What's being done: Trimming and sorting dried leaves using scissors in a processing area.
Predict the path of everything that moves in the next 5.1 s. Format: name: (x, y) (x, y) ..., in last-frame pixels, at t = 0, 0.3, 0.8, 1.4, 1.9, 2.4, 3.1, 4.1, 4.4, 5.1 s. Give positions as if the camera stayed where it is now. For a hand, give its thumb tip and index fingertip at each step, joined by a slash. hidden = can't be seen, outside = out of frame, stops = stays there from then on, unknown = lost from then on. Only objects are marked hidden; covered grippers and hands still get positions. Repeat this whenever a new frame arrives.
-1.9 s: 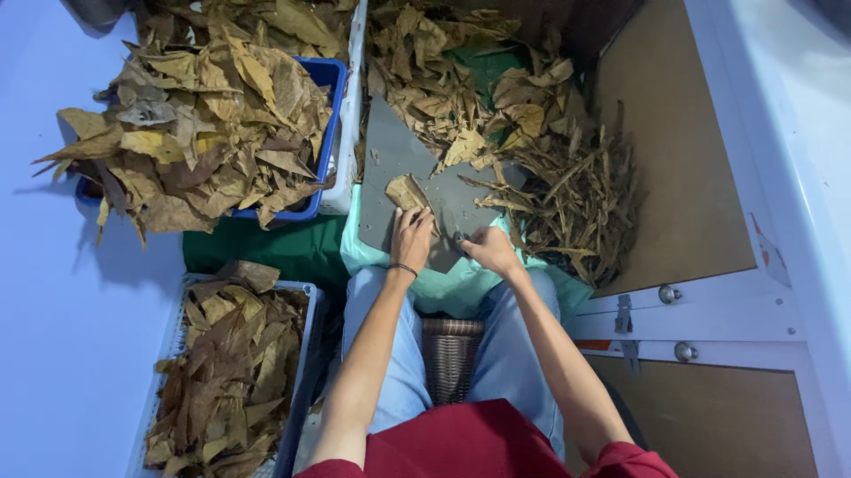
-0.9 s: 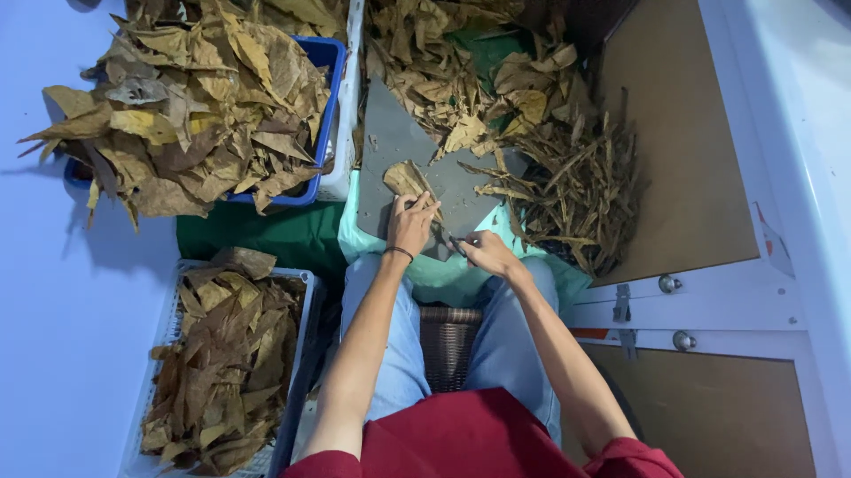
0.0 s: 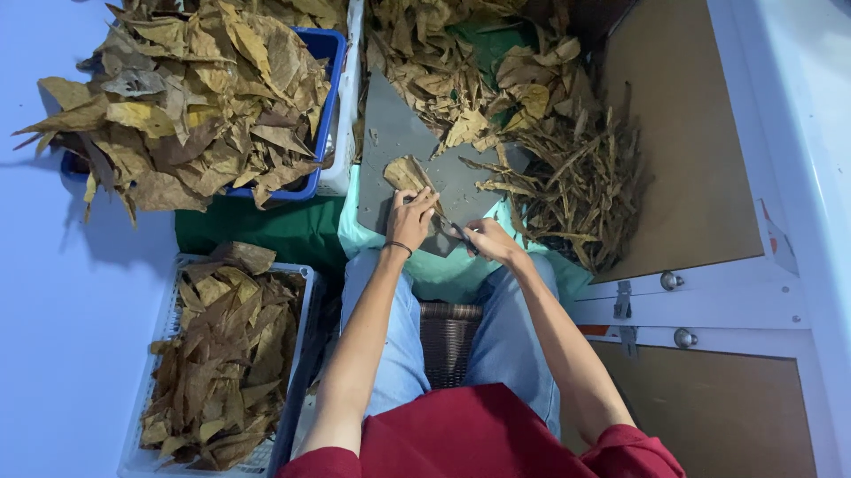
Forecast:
black-handled scissors: (456, 232) (458, 235) (454, 233) (449, 228) (446, 222) (442, 217) (435, 209) (433, 204) (432, 198) (433, 193)
left hand: (431, 209)/(437, 195) (431, 210)/(430, 189) (428, 209)/(427, 188) (430, 213)/(427, 187) (430, 211)/(423, 186) (427, 208)/(417, 186) (424, 212)/(415, 187) (431, 213)/(420, 192) stops
right hand: (459, 233)/(462, 248) (464, 237)/(467, 246) (458, 239)/(460, 246) (450, 231)/(454, 242) (447, 228)/(452, 236) (439, 222)/(446, 233) (435, 212)/(444, 222) (436, 206)/(444, 213) (434, 202)/(446, 209) (438, 199)/(443, 202)

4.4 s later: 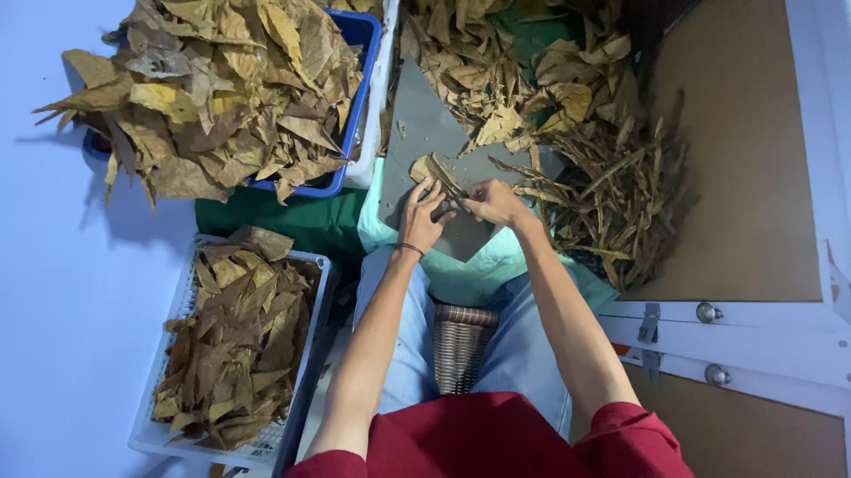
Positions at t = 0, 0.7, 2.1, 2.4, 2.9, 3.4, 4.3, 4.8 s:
black-handled scissors: (459, 199) (459, 194) (452, 180) (448, 178) (445, 171) (489, 215) (493, 234) (492, 234)
right hand: (461, 204)/(472, 211) (465, 200)/(469, 203) (453, 182)/(460, 187) (452, 178)/(457, 183) (449, 175)/(453, 176) (489, 205)/(485, 220) (494, 228)/(497, 242) (487, 232)/(501, 247)

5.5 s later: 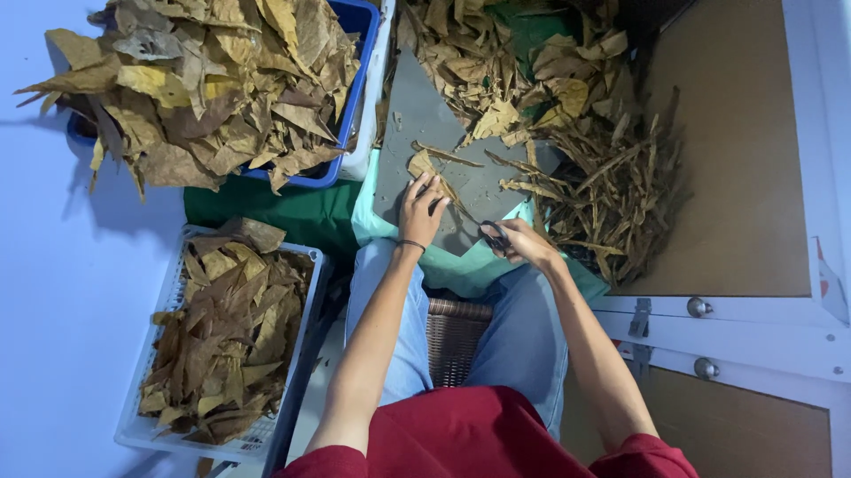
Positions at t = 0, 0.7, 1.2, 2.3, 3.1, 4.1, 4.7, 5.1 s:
black-handled scissors: (487, 232) (482, 228) (478, 224) (469, 215) (464, 208) (465, 188) stops
right hand: (486, 228)/(496, 244) (479, 225)/(486, 239) (474, 223)/(487, 239) (460, 206)/(475, 229) (462, 207)/(470, 220) (470, 190)/(476, 197) stops

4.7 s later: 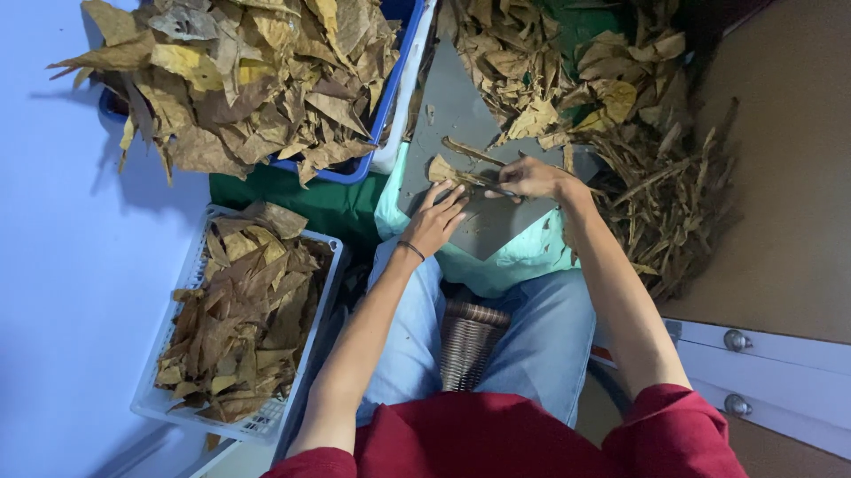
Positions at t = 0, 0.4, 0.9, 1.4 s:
right hand: (495, 189)/(502, 197) (498, 191)/(504, 195) (488, 205)/(502, 186) (489, 198)/(505, 185)

